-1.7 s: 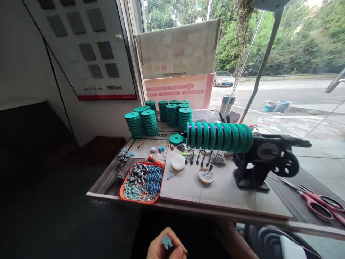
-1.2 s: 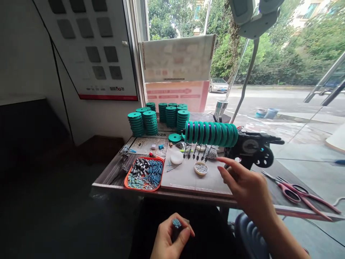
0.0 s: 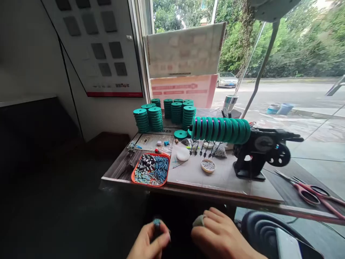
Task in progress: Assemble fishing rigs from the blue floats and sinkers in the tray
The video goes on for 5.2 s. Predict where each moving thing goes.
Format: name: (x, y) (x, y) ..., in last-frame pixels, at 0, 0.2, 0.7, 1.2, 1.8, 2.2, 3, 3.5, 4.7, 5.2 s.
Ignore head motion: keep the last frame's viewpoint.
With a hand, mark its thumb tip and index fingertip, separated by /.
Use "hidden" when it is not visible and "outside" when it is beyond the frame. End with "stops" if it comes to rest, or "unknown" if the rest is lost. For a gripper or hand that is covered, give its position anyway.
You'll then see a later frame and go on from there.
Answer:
bundle of blue-tipped rig pins: (157, 224) (150, 215) (161, 220) (158, 220) (158, 222) (162, 220) (164, 224) (165, 230) (142, 214) (155, 221)
left hand: (166, 224)/(164, 230) (161, 221)/(162, 218) (170, 227)/(172, 225) (163, 222)/(165, 224) (167, 220)/(165, 230) (170, 221)/(168, 227) (173, 224)/(170, 232) (178, 224)/(174, 237) (152, 212)/(152, 231) (163, 217)/(167, 235)
right hand: (198, 230)/(198, 238) (204, 218)/(202, 220) (188, 158)/(189, 162) (189, 163)/(192, 168) (188, 233)/(185, 236) (189, 233)/(185, 239) (189, 232)/(186, 235) (187, 232)/(184, 235) (175, 234)/(171, 230) unknown

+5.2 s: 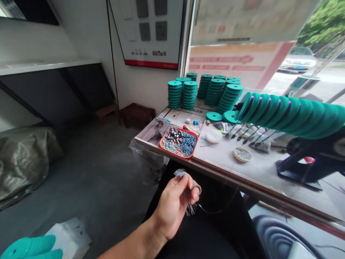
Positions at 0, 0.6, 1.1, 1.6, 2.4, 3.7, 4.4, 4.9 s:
bundle of blue-tipped rig pins: (180, 175) (169, 175) (167, 163) (183, 176) (185, 177) (183, 179) (163, 137) (166, 139)
left hand: (188, 174)/(189, 188) (178, 174)/(178, 189) (172, 164)/(174, 169) (190, 179)/(187, 184) (191, 182)/(188, 186) (195, 181)/(189, 187) (169, 141)/(169, 142) (175, 143)/(176, 146)

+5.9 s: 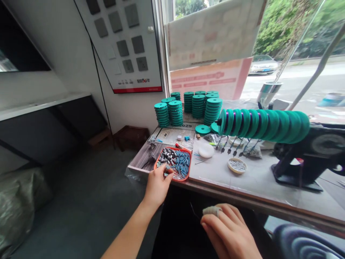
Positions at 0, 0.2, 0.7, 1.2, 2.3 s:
bundle of blue-tipped rig pins: (167, 170) (168, 173) (170, 195) stops
thin dark fishing line: (194, 211) (202, 207) (195, 217) stops
left hand: (173, 173)/(173, 175) (179, 180)/(177, 179) (194, 206)/(183, 200) stops

